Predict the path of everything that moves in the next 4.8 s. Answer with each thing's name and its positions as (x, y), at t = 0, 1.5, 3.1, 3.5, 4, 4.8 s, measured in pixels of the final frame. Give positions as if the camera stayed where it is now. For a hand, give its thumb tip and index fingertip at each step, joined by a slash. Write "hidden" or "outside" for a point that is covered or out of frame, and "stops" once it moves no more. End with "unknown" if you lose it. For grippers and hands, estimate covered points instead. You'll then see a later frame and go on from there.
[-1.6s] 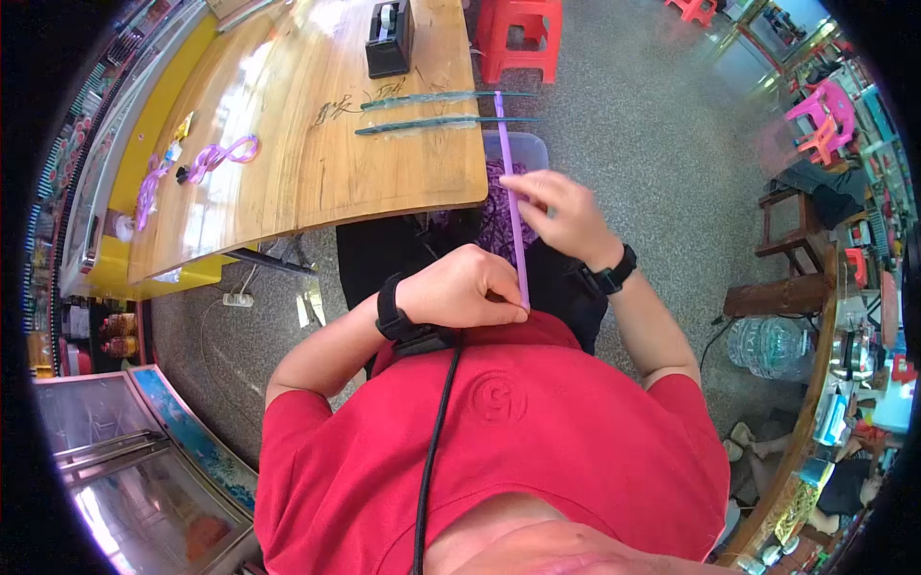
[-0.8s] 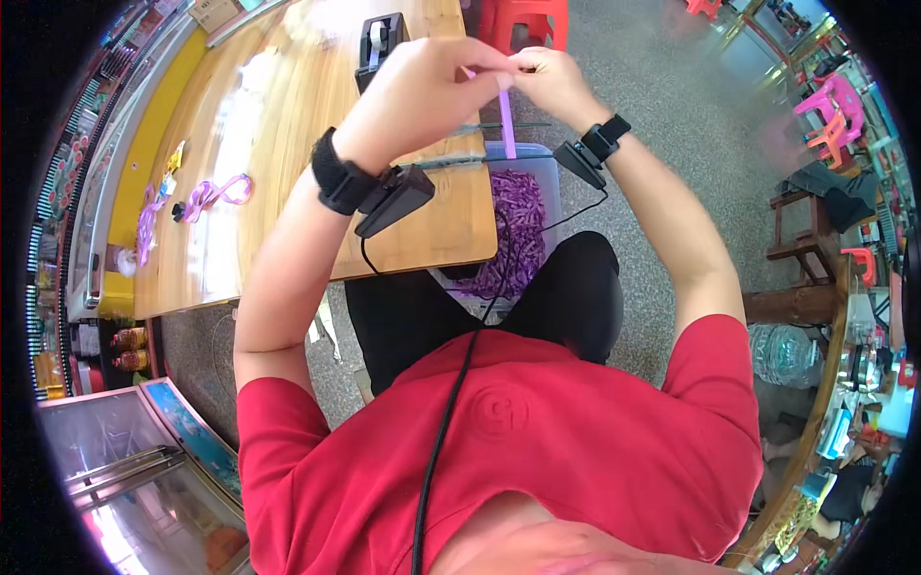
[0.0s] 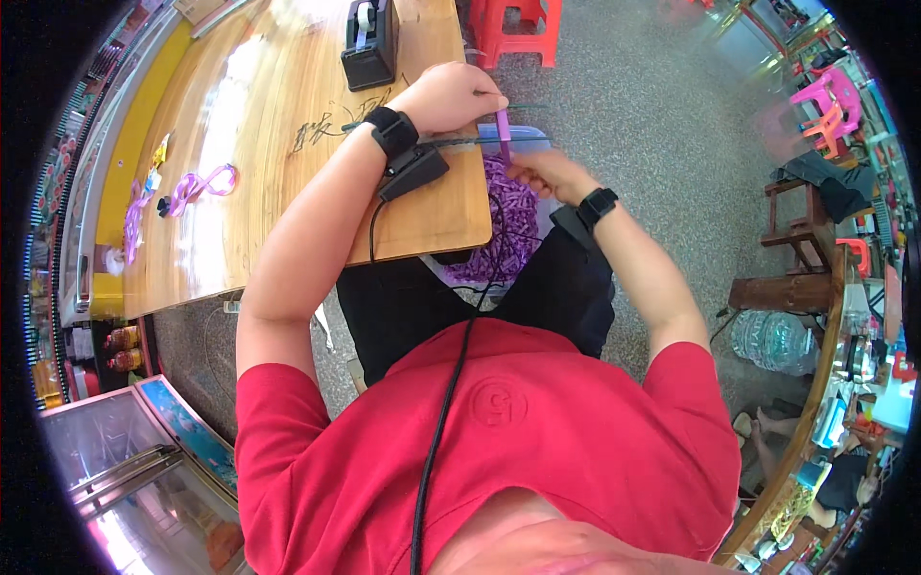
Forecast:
purple ribbon: (504, 137) (514, 155) (504, 124) (501, 124) (499, 123) (508, 118)
left hand: (502, 104)/(493, 102) (502, 99)/(490, 98) (497, 99)/(486, 102) (499, 101)/(489, 103) (506, 131)/(497, 152) (521, 142)/(504, 171)
right hand: (509, 157)/(510, 177) (537, 227)/(524, 209) (503, 146)/(488, 133) (501, 151)/(493, 159) (507, 151)/(498, 159) (370, 27)/(381, 35)

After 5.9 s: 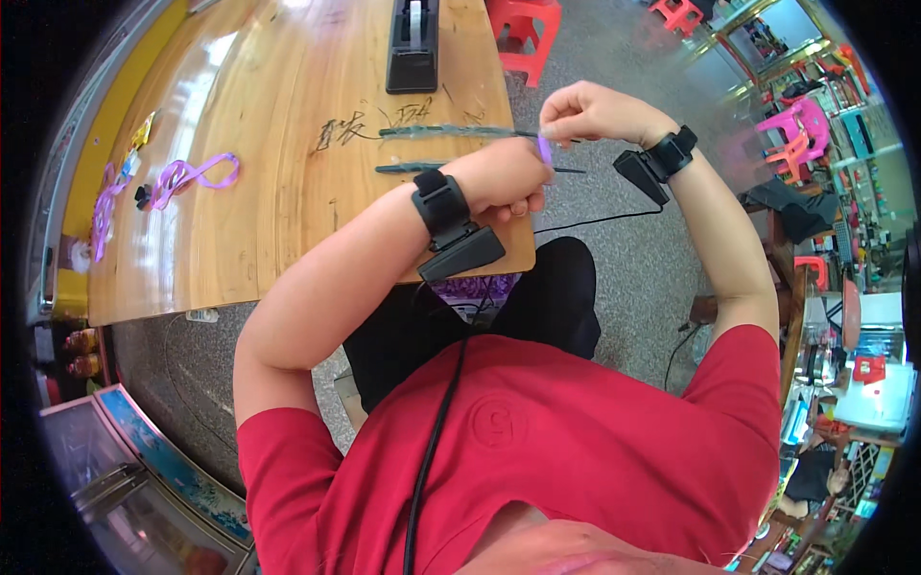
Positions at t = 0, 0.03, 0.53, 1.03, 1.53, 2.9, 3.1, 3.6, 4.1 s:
right hand: (546, 133)/(550, 137) (551, 140)/(555, 143) (548, 151)/(555, 146) (550, 154)/(542, 148) (565, 135)/(543, 136) (554, 139)/(524, 148) (560, 121)/(526, 146) (563, 134)/(548, 157) (550, 147)/(541, 157)

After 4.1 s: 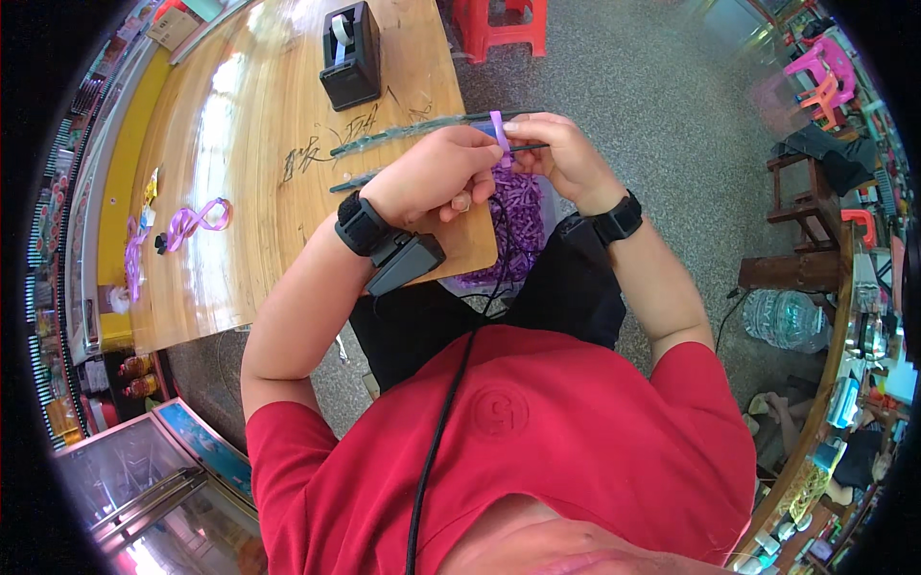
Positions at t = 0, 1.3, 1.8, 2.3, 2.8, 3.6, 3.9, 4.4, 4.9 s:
purple ribbon: (501, 138) (577, 135) hidden hidden hidden hidden hidden hidden hidden
purple ribbon: (197, 220) (197, 220) (305, 170) (471, 158) (586, 204) (497, 126) stops
left hand: (500, 151)/(505, 164) (238, 183)/(244, 172) (244, 168)/(275, 164) (418, 118)/(448, 130) (553, 175)/(562, 168) (484, 106)/(490, 98) (472, 85)/(469, 77) (485, 112)/(491, 106) (482, 116)/(490, 106)
right hand: (512, 123)/(507, 135) (575, 137)/(564, 144) (560, 154)/(563, 164) (580, 184)/(552, 197) (633, 131)/(622, 135) (498, 106)/(489, 108) (504, 102)/(498, 101) (500, 114)/(484, 110) (489, 130)/(474, 119)

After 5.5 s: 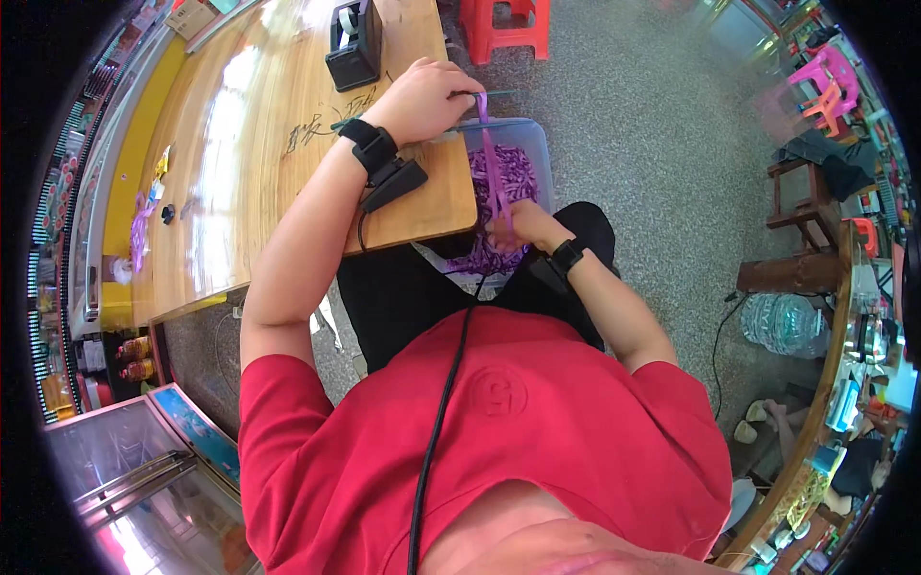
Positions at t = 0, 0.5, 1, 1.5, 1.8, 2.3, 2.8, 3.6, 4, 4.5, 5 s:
purple ribbon: (492, 165) (492, 192) (498, 199) (495, 187) (497, 190) (495, 185) (493, 193) (502, 213) (504, 226) (513, 159) (480, 99)
left hand: (468, 98)/(480, 91) (468, 110)/(476, 97) (499, 280)/(499, 271) (505, 229)/(506, 234) (503, 230)/(509, 236) (503, 238)/(500, 245) (507, 253)/(498, 257) (518, 291)/(508, 291) (519, 354)/(511, 349) (502, 213)/(499, 201) (455, 33)/(459, 23)
right hand: (489, 222)/(491, 232) (503, 269)/(503, 276) (511, 300)/(502, 306) (521, 259)/(518, 258) (510, 204)/(495, 205) (493, 145)/(487, 147) (490, 140)/(487, 146) (487, 146)/(479, 152) (497, 145)/(481, 154) (518, 119)/(495, 105) (469, 43)/(467, 39)

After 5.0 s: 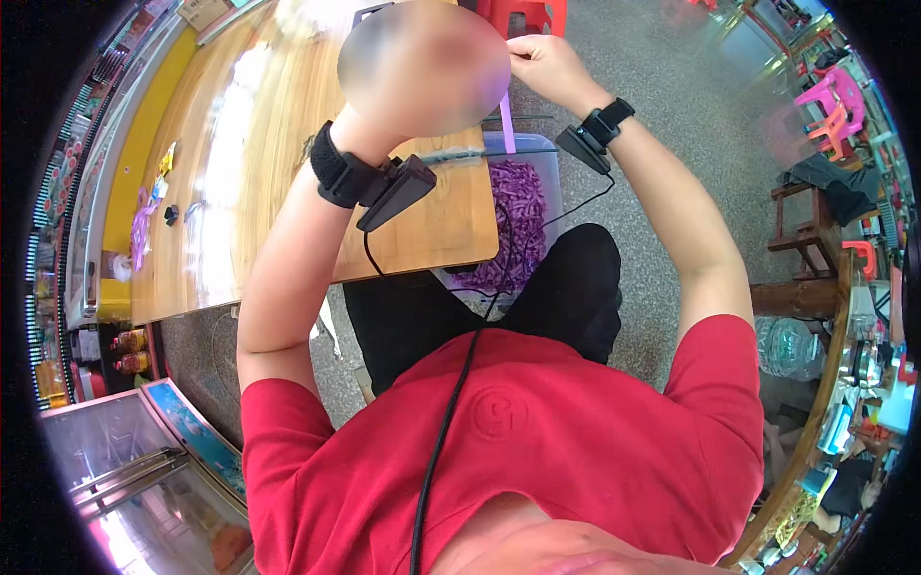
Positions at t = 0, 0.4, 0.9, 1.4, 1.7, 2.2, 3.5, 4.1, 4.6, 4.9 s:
purple ribbon: (507, 122) (507, 136) (507, 145) (507, 166) (511, 186) (521, 172) (510, 137) stops
left hand: (492, 54)/(495, 43) (505, 115)/(494, 110) (505, 115)/(495, 111) (505, 115)/(495, 110) (505, 112)/(493, 110) (509, 112)/(497, 106) (509, 113)/(495, 114) (506, 110)/(493, 115) (507, 146)/(491, 170) (516, 145)/(501, 168)
right hand: (497, 60)/(494, 56) (502, 102)/(503, 111) (526, 159)/(518, 162) (508, 223)/(507, 219) (518, 275)/(511, 262) (540, 245)/(527, 223) (525, 135)/(508, 124) (509, 164)/(503, 168) (511, 161)/(503, 168) (519, 159)/(513, 165)

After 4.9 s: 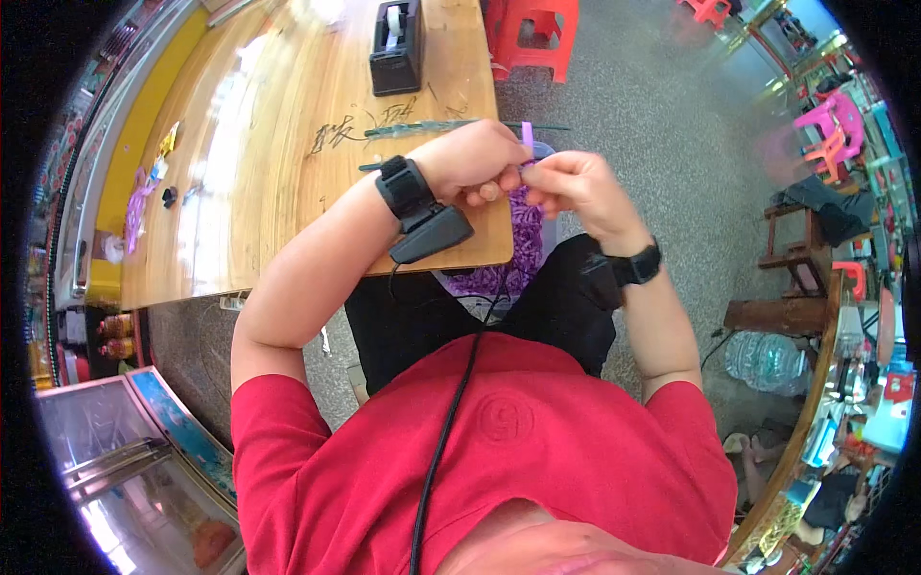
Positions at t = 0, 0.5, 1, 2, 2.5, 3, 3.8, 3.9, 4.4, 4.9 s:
right hand: (536, 166)/(529, 171) (402, 32)/(412, 42) (398, 27)/(404, 34) (538, 132)/(545, 134) (536, 135)/(550, 132) (536, 135)/(559, 125) (537, 129)/(518, 118) (561, 124)/(543, 116) (558, 135)/(536, 144) (528, 142)/(503, 142)

